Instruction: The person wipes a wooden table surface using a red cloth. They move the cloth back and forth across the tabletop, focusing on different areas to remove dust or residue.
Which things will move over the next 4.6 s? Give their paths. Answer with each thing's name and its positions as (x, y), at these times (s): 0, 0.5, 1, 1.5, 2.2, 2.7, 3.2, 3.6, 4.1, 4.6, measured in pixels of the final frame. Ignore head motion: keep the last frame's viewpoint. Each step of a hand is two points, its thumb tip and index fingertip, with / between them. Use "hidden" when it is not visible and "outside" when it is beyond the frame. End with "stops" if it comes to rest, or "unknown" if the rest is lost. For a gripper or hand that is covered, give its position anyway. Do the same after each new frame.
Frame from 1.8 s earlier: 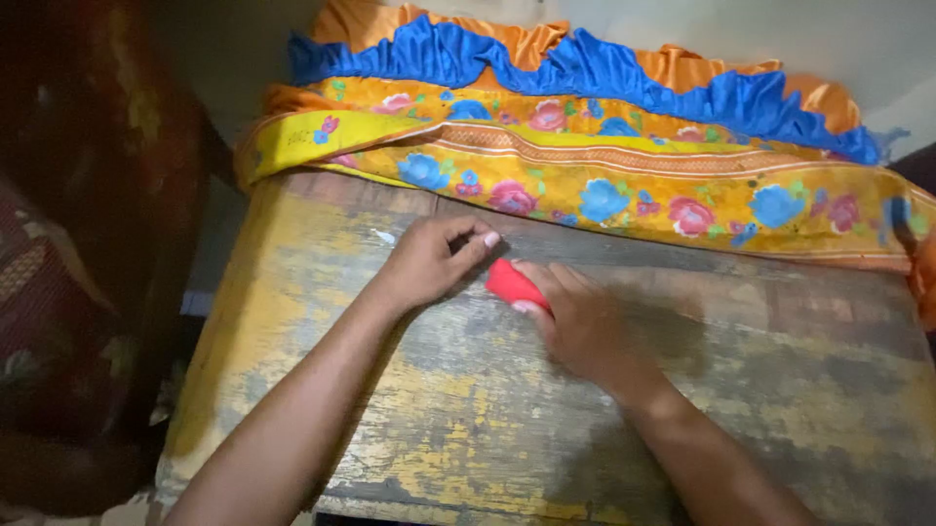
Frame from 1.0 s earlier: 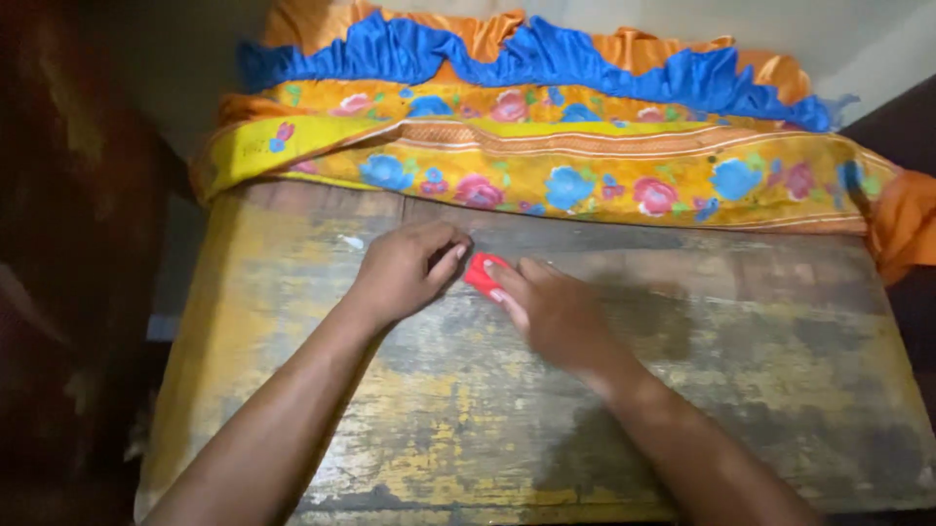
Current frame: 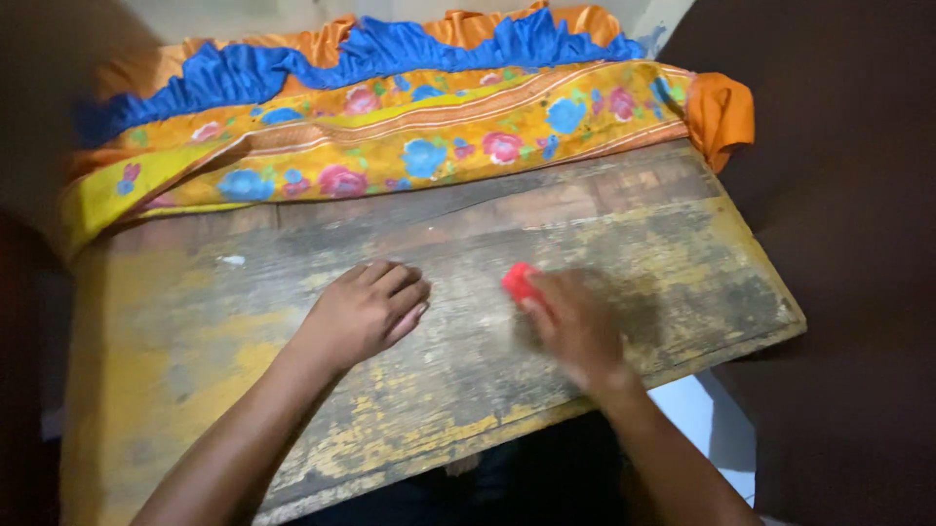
red cloth: (521, 285) (701, 258) (457, 259) (605, 239) (598, 279) (758, 226) (645, 264) (776, 236) (620, 256) (738, 217)
left hand: (423, 308)/(423, 292) (454, 283)/(434, 274) (363, 241)/(377, 239) (435, 279)/(456, 269) (537, 295)/(557, 279) (571, 304)/(592, 269) (572, 313)/(586, 268) (579, 308)/(589, 267) (554, 268)/(563, 266) (501, 230)/(512, 224)
right hand: (525, 301)/(527, 278) (699, 268)/(708, 253) (460, 280)/(451, 246) (605, 250)/(614, 235) (594, 296)/(595, 268) (758, 236)/(768, 217) (644, 279)/(648, 250) (777, 243)/(786, 226) (617, 276)/(616, 242) (738, 229)/(748, 210)

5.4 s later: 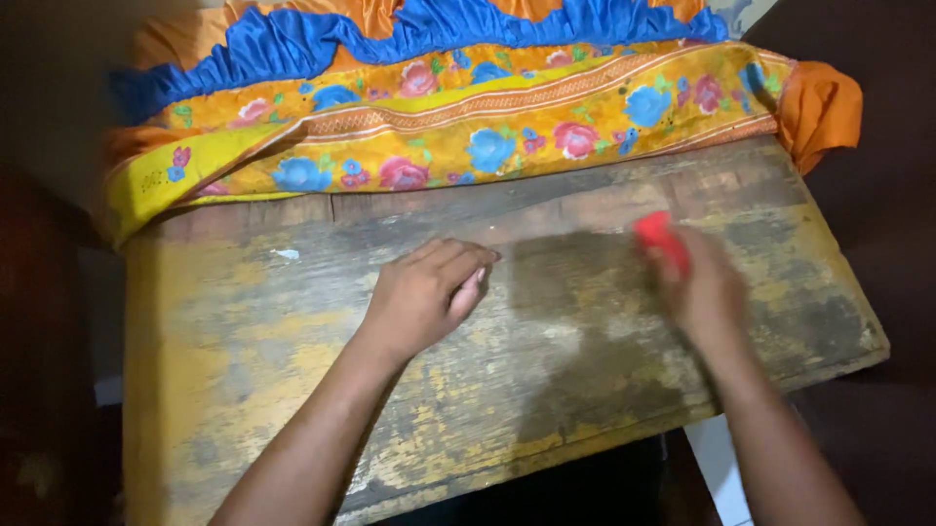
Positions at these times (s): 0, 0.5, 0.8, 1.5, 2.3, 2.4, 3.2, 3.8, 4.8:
red cloth: (660, 238) (539, 289) (689, 251) (690, 288) (764, 280) (710, 317) (832, 299) (879, 303) (881, 298)
left hand: (482, 274)/(491, 266) (512, 303)/(519, 284) (562, 297)/(569, 282) (624, 303)/(630, 293) (644, 339)/(649, 328) (647, 337)/(649, 330) (647, 337)/(651, 331) (650, 338)/(651, 330) (648, 334)/(656, 321)
right hand: (653, 254)/(668, 231) (545, 313)/(534, 280) (688, 267)/(695, 245) (686, 308)/(692, 273) (760, 292)/(776, 267) (731, 336)/(730, 307) (826, 307)/(829, 304) (871, 314)/(894, 294) (871, 308)/(892, 289)

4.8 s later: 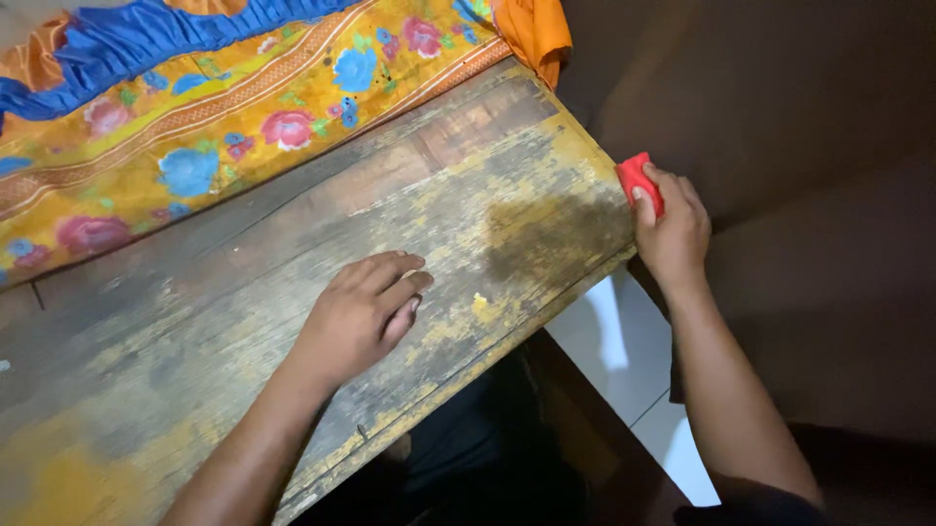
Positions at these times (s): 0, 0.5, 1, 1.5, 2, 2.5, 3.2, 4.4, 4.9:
red cloth: (638, 180) (454, 309) (612, 203) (490, 289) (621, 193) (463, 291) (609, 192) (463, 254) (565, 189)
left hand: (416, 301)/(426, 284) (415, 295)/(421, 286) (425, 317)/(433, 296) (432, 319)/(438, 301) (438, 320)/(451, 304) (432, 306)/(441, 297) (428, 304)/(441, 297) (413, 293)/(427, 288) (409, 288)/(423, 285)
right hand: (634, 191)/(642, 169) (458, 338)/(451, 310) (609, 215)/(618, 195) (481, 308)/(476, 272) (616, 208)/(628, 180) (464, 316)/(459, 283) (604, 199)/(615, 182) (475, 281)/(463, 244) (560, 205)/(570, 178)

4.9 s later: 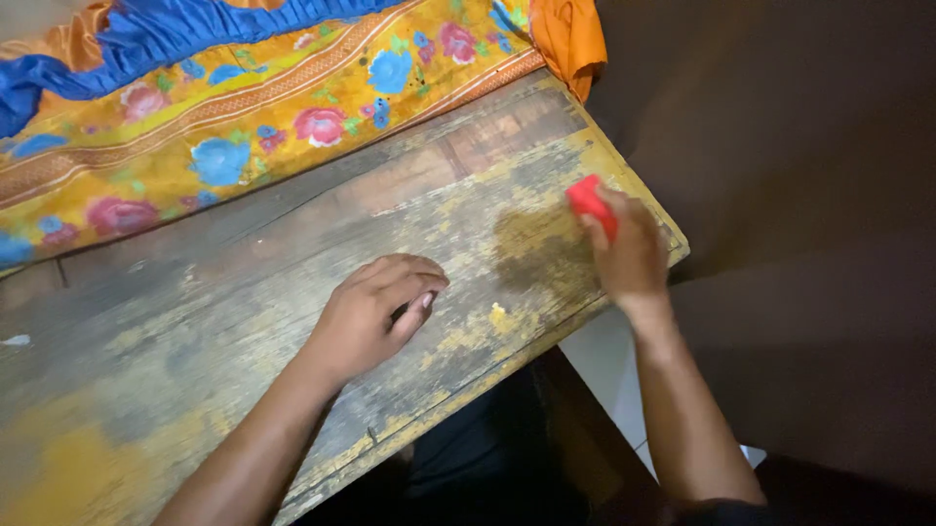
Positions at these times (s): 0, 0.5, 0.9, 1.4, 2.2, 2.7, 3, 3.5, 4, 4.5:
red cloth: (591, 205) (542, 228) (541, 233) (578, 205) (600, 179) (501, 237) (568, 190) (488, 242) (589, 182) (463, 265)
left hand: (432, 294)/(445, 291) (427, 295)/(438, 292) (429, 293)/(442, 290) (421, 289)/(433, 287) (426, 292)/(431, 289) (427, 295)/(432, 292) (426, 293)/(433, 286) (413, 289)/(426, 285) stops
right hand: (585, 220)/(597, 194) (539, 247)/(550, 217) (541, 251)/(546, 218) (571, 218)/(588, 184) (599, 198)/(611, 170) (500, 256)/(502, 226) (563, 204)/(576, 183) (485, 267)/(489, 223) (581, 201)/(593, 177) (466, 288)/(461, 251)

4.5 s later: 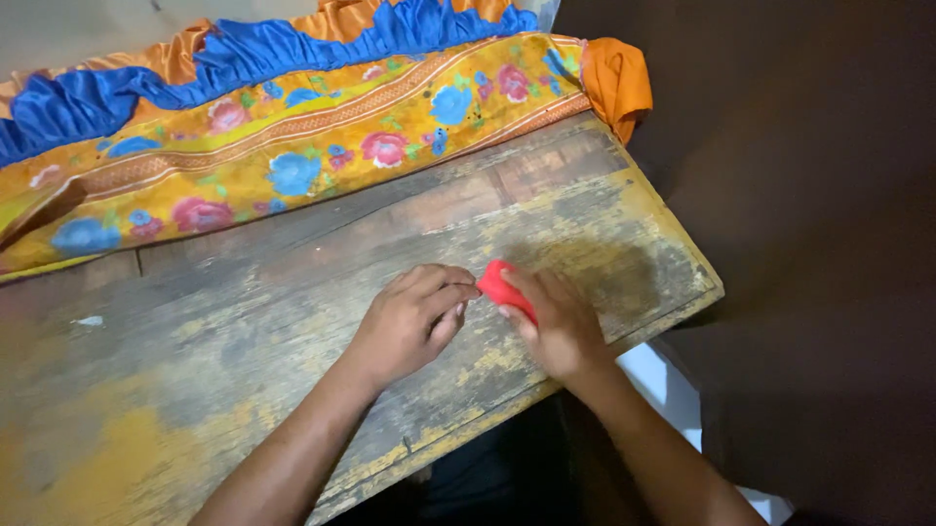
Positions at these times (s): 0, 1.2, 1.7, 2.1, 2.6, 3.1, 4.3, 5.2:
red cloth: (502, 288) (579, 246) (580, 245) (571, 247) (636, 228) (586, 283) (663, 240) (546, 286)
left hand: (464, 304)/(473, 301) (466, 299)/(473, 302) (466, 304)/(471, 305) (475, 306)/(481, 307) (489, 321)/(500, 321) (504, 333)/(504, 331) (465, 302)/(436, 313) (486, 354)/(492, 299)
right hand: (503, 310)/(502, 274) (577, 262)/(584, 235) (567, 261)/(582, 231) (569, 264)/(579, 235) (631, 244)/(646, 218) (582, 301)/(592, 271) (654, 250)/(669, 227) (550, 310)/(550, 275)

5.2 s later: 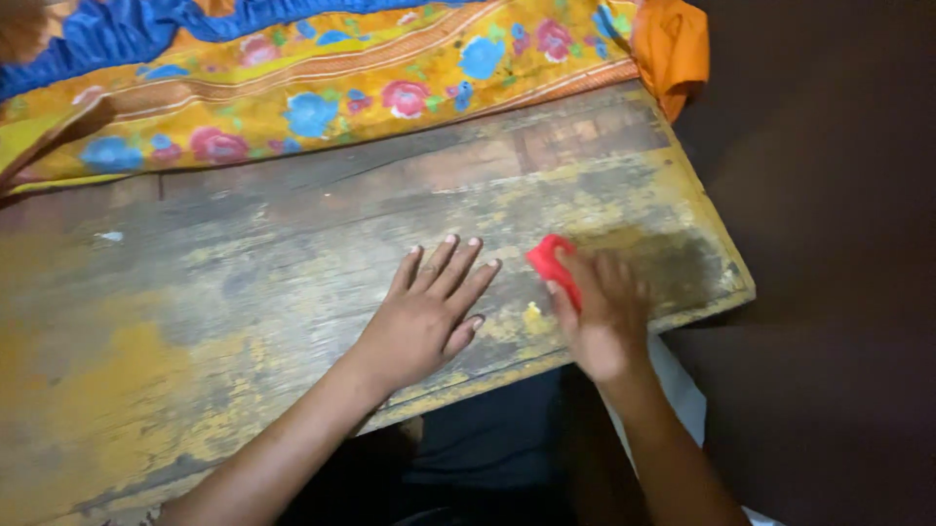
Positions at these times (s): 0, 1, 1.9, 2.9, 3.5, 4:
red cloth: (553, 264) (670, 230) (625, 196) (689, 169) (647, 179) (634, 170)
left hand: (477, 325)/(492, 269) (583, 260)/(597, 227) (579, 213)/(588, 209) (573, 203)/(583, 203) (566, 196)/(576, 198) (566, 194)/(576, 195)
right hand: (553, 290)/(559, 253) (666, 243)/(679, 217) (623, 221)/(629, 181) (681, 183)/(699, 154) (645, 200)/(653, 166) (630, 187)/(634, 150)

